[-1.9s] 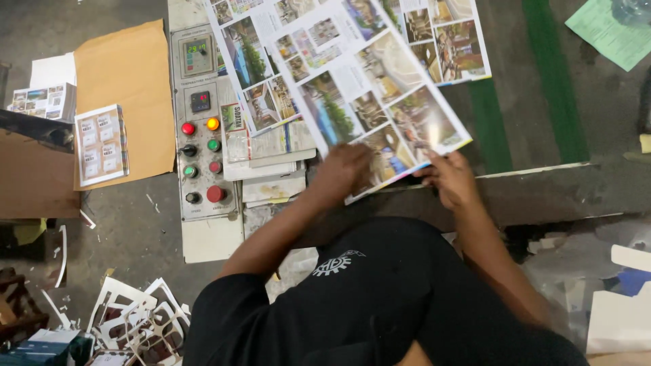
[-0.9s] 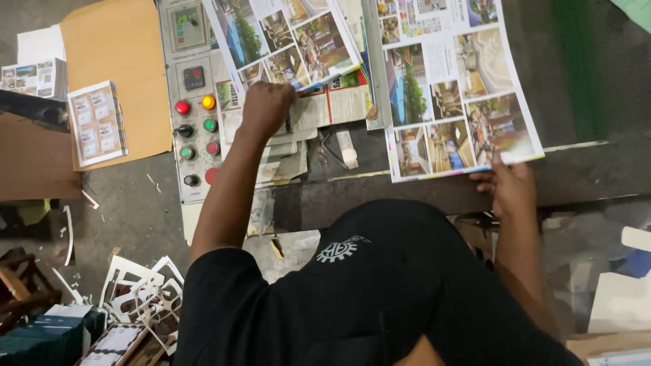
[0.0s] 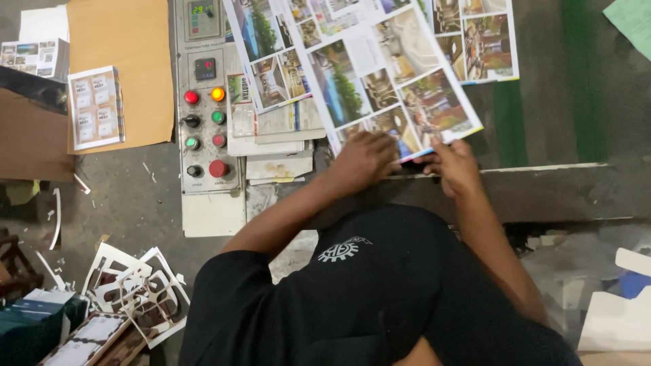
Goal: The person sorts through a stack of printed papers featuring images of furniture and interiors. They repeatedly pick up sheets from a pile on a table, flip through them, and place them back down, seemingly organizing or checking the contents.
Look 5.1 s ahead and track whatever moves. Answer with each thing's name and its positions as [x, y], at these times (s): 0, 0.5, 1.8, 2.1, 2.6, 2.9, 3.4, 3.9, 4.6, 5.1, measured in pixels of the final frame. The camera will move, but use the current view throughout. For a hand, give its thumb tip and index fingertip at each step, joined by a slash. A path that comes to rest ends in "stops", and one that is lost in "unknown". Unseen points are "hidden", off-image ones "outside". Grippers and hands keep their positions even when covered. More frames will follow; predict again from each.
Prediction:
printed photo sheet: [376, 66] [468, 100] [473, 41] [473, 41] hidden hidden hidden hidden hidden hidden
printed photo sheet: [270, 49] [270, 49] [357, 53] [382, 77] [476, 102] [476, 107] [467, 84] [484, 57] hidden hidden
printed photo sheet: hidden hidden [263, 39] [263, 39] [305, 33] [314, 32] [332, 44] [371, 75] [471, 104] [469, 106]
printed photo sheet: hidden hidden hidden hidden hidden [346, 30] [346, 30] [346, 30] [346, 30] [364, 27]
left hand: [389, 161]/[390, 148] [315, 95]/[305, 73] [368, 142]/[373, 129] [359, 139]/[356, 132] [311, 96]/[307, 87] [309, 91]/[308, 91] [325, 119]/[327, 112] [403, 176]/[402, 168] [316, 98]/[315, 85] [315, 94]/[310, 97]
right hand: [432, 140]/[427, 138] [515, 184]/[512, 181] [424, 154]/[419, 141] [444, 148]/[437, 143] [519, 191]/[515, 185] [515, 197]/[509, 191] [500, 154]/[495, 154] [426, 166]/[420, 159] [515, 190]/[511, 186] [507, 192]/[501, 190]

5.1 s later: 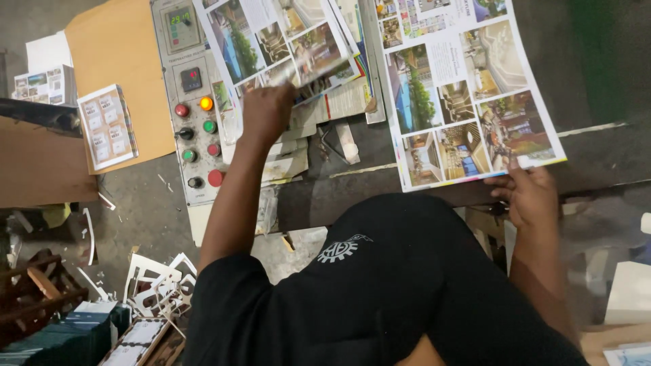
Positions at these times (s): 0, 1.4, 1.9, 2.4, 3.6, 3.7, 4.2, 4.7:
printed photo sheet: [458, 76] outside hidden hidden hidden hidden hidden hidden
printed photo sheet: [275, 36] [433, 67] [468, 75] [452, 48] outside outside hidden hidden
printed photo sheet: hidden [269, 40] [265, 36] [273, 44] [378, 87] [385, 83] [421, 70] [382, 9]
printed photo sheet: hidden hidden [305, 47] [305, 47] [305, 47] [305, 47] [281, 52] [280, 41]
left hand: [293, 93]/[289, 96] [317, 111]/[294, 83] [288, 99]/[291, 93] [307, 112]/[306, 106] [341, 113]/[303, 75] [331, 121]/[309, 84] [299, 100]/[295, 103] [311, 114]/[311, 101]
right hand: [512, 161]/[507, 160] [501, 144]/[500, 137] [525, 163]/[522, 157] [507, 110]/[504, 105] [527, 144]/[525, 131] [533, 151]/[528, 139] [535, 155]/[534, 146] [514, 117]/[517, 107]

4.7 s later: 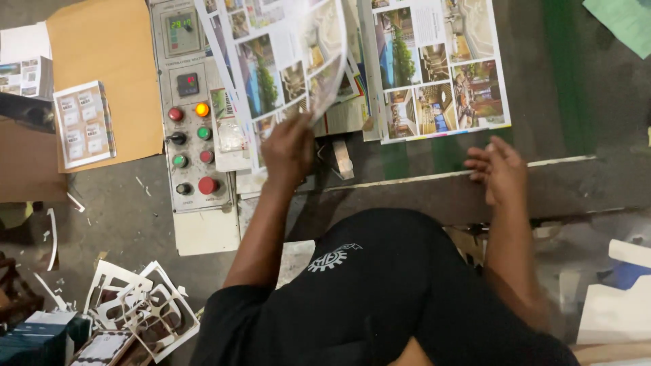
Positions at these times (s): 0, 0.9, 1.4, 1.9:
printed photo sheet: [285, 56] [348, 61] [391, 84] [448, 80]
printed photo sheet: hidden [250, 65] [250, 65] [284, 69]
left hand: [309, 127]/[310, 114] [367, 163]/[364, 124] [368, 147]/[365, 125] [319, 142]/[306, 120]
right hand: [490, 147]/[493, 138] [415, 147]/[418, 143] [449, 149]/[446, 148] [494, 159]/[495, 158]

